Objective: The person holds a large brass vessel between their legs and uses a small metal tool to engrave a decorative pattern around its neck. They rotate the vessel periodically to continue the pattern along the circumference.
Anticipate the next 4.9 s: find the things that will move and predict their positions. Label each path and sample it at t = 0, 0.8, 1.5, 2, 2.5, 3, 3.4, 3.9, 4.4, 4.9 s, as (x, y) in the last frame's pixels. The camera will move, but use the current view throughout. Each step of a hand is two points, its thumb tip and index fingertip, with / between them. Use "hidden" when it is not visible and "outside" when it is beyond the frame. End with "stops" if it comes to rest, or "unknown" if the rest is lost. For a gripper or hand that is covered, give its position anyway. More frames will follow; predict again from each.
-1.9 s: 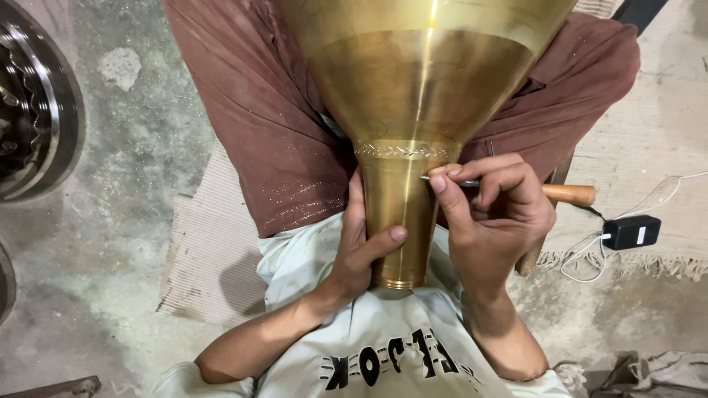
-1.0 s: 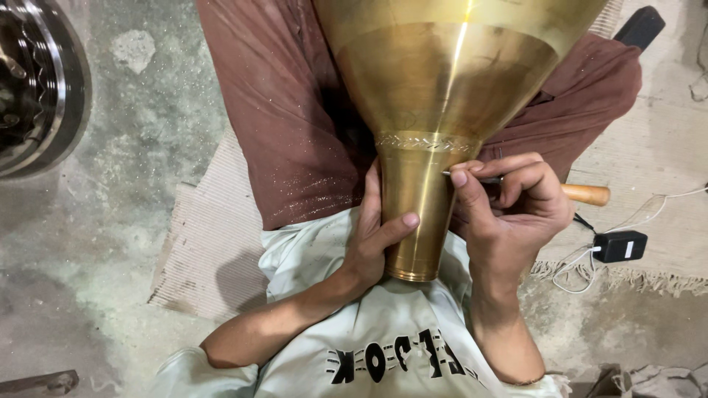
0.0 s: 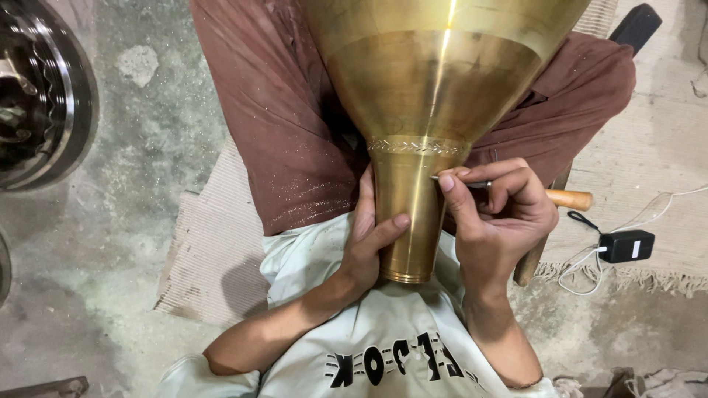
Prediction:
large brass vessel: (431, 82) (436, 101) (430, 96) stops
wooden-handled engraving tool: (540, 195) (541, 226) (533, 226) (524, 229) (523, 232) (520, 237) (519, 243) (517, 249) (514, 257) (515, 258)
left hand: (402, 218)/(384, 153) (408, 241)/(391, 174) (398, 234)/(387, 171) (397, 231)/(387, 171) (397, 228)/(392, 171) stops
right hand: (450, 173)/(487, 204) (455, 206)/(493, 236) (449, 210)/(487, 240) (443, 212)/(480, 242) (443, 218)/(480, 248) (441, 227)/(478, 254) (442, 231)/(478, 259) (438, 242)/(478, 269) (435, 250)/(475, 275) (439, 249)/(478, 276)

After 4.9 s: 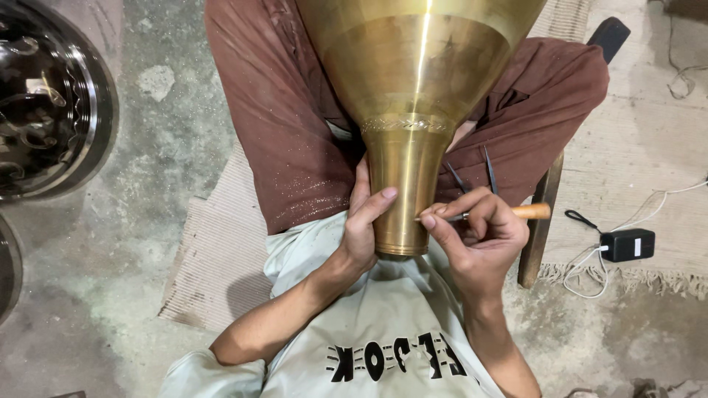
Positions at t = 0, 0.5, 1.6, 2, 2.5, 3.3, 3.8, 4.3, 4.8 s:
large brass vessel: (415, 69) (415, 68) (416, 39) (424, 22) (413, 36) (413, 36) (405, 57) (398, 80) (392, 80)
wooden-handled engraving tool: (508, 213) (508, 221) (644, 178) (538, 205) hidden hidden hidden hidden hidden
black metal divider compass: (477, 180) (477, 180) (477, 180) (477, 180) (477, 180) (474, 197) (541, 186) (557, 191) (553, 194)
left hand: (390, 190)/(383, 142) (388, 189)/(381, 142) (369, 168)/(353, 127) (292, 105)/(296, 73) (264, 85)/(198, 55) (320, 131)/(272, 83) (402, 150)/(356, 61) (399, 155)/(351, 77) (400, 157)/(350, 77)
right hand: (431, 212)/(472, 236) (432, 216)/(469, 241) (567, 162)/(589, 172) (502, 206)/(513, 198) (501, 195)/(515, 184) (474, 202)/(494, 195) (542, 187)/(541, 188) (551, 189)/(550, 191) (546, 195)/(548, 193)

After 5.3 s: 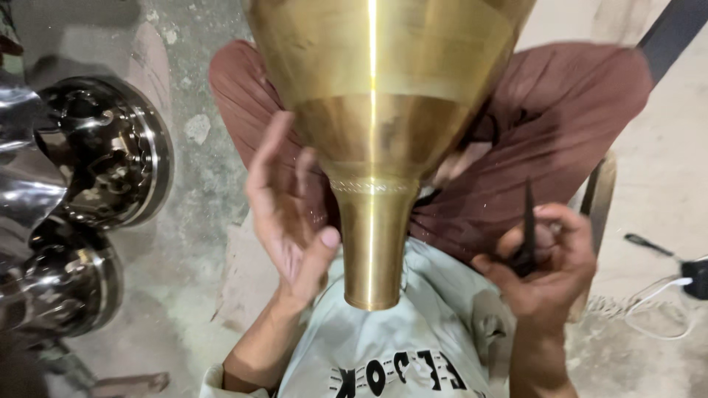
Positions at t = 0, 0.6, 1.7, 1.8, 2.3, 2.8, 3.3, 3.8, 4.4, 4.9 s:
large brass vessel: (382, 97) (376, 66) (376, 66) (376, 66) (390, 88) (386, 93) (372, 96) (358, 96) (415, 81) (409, 70)
black metal divider compass: (527, 238) (445, 236) (452, 247) (481, 235) (431, 244) (436, 242) (422, 233) (413, 210) (389, 189) (409, 176)
left hand: (335, 231)/(274, 145) (385, 296)/(446, 146) (381, 250)/(378, 175) (363, 245)/(340, 180) (393, 258)/(396, 217) (397, 257)/(398, 213) (385, 260)/(378, 219) (316, 210)/(316, 212) (371, 246)/(412, 214) (388, 265)/(423, 225)
right hand: (478, 255)/(534, 221) (426, 258)/(455, 207) (465, 247)/(455, 229) (484, 231)/(486, 207) (440, 264)/(438, 218) (449, 265)/(442, 216) (438, 259)/(427, 212) (472, 261)/(410, 199) (423, 183)/(403, 181) (423, 193)/(421, 167)

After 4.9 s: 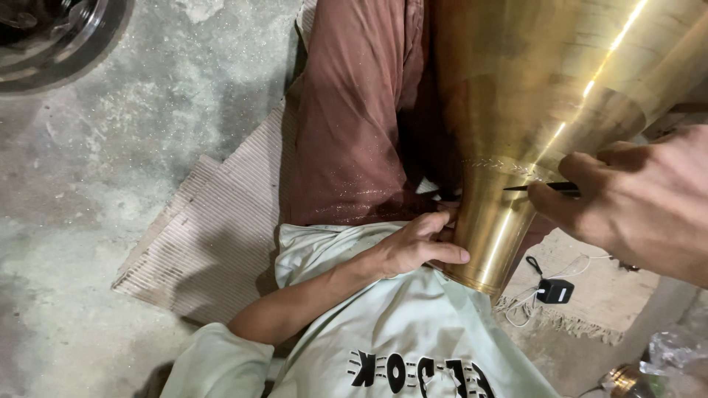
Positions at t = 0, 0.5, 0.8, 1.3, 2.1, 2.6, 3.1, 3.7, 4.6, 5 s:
large brass vessel: (542, 94) (544, 97) (544, 98) (539, 99) (537, 110) (523, 120) (494, 118) (481, 113) (563, 123) (559, 127)
black metal divider compass: (548, 187) (552, 189) (550, 188) (553, 192) (566, 229) (541, 215) (537, 208) (547, 206) (501, 243) (504, 242)
left hand: (465, 258)/(474, 227) (463, 258)/(471, 225) (464, 259)/(472, 224) (463, 259)/(475, 218) (457, 256)/(468, 217) (458, 259)/(460, 214) (419, 263)/(422, 225) (405, 262)/(408, 227) (486, 257)/(507, 226) (486, 258)/(507, 219)
right hand: (567, 205)/(541, 181) (571, 206)/(529, 190) (580, 195)/(534, 184) (571, 201)/(532, 187) (557, 269)/(549, 228) (575, 235)/(527, 207) (568, 225)/(557, 204) (566, 244)/(585, 239) (496, 248)/(504, 231) (493, 251)/(509, 228)

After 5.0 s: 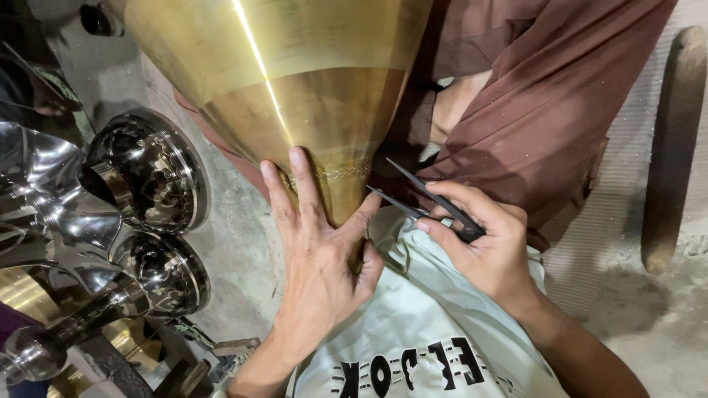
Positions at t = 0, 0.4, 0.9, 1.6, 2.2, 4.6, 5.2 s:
large brass vessel: (301, 86) (300, 87) (300, 89) (293, 100) (261, 97) outside (179, 10)
black metal divider compass: (436, 206) (434, 204) (418, 210) (390, 215) (409, 255) hidden hidden
left hand: (364, 250)/(376, 194) (364, 245)/(375, 191) (338, 253)/(333, 214) (328, 254)/(303, 218) (259, 299)/(246, 205) (351, 235)/(324, 150) (273, 238)/(346, 199)
right hand: (422, 223)/(432, 186) (420, 220)/(431, 183) (427, 223)/(417, 191) (434, 253)/(392, 209) (399, 254)/(397, 238) outside unknown

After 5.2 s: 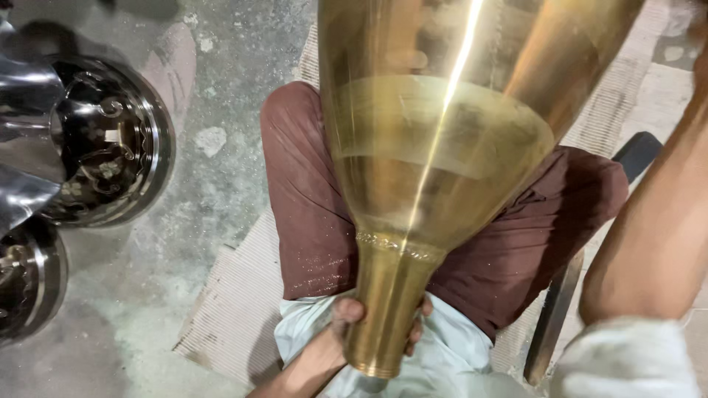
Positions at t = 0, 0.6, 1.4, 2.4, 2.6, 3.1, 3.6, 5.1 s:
large brass vessel: (442, 133) (448, 169) (434, 186) (429, 190) (435, 190) (442, 191) (451, 193) (461, 117)
black metal divider compass: hidden (526, 313) (502, 331) (482, 322) (481, 320) (442, 286) (448, 287) hidden
left hand: (360, 306)/(432, 291) (411, 313)/(382, 242) (430, 335)/(447, 292) (408, 341)/(370, 253) (415, 352)/(367, 252) (408, 351)/(360, 253) (410, 352)/(359, 252) (428, 325)/(360, 237)

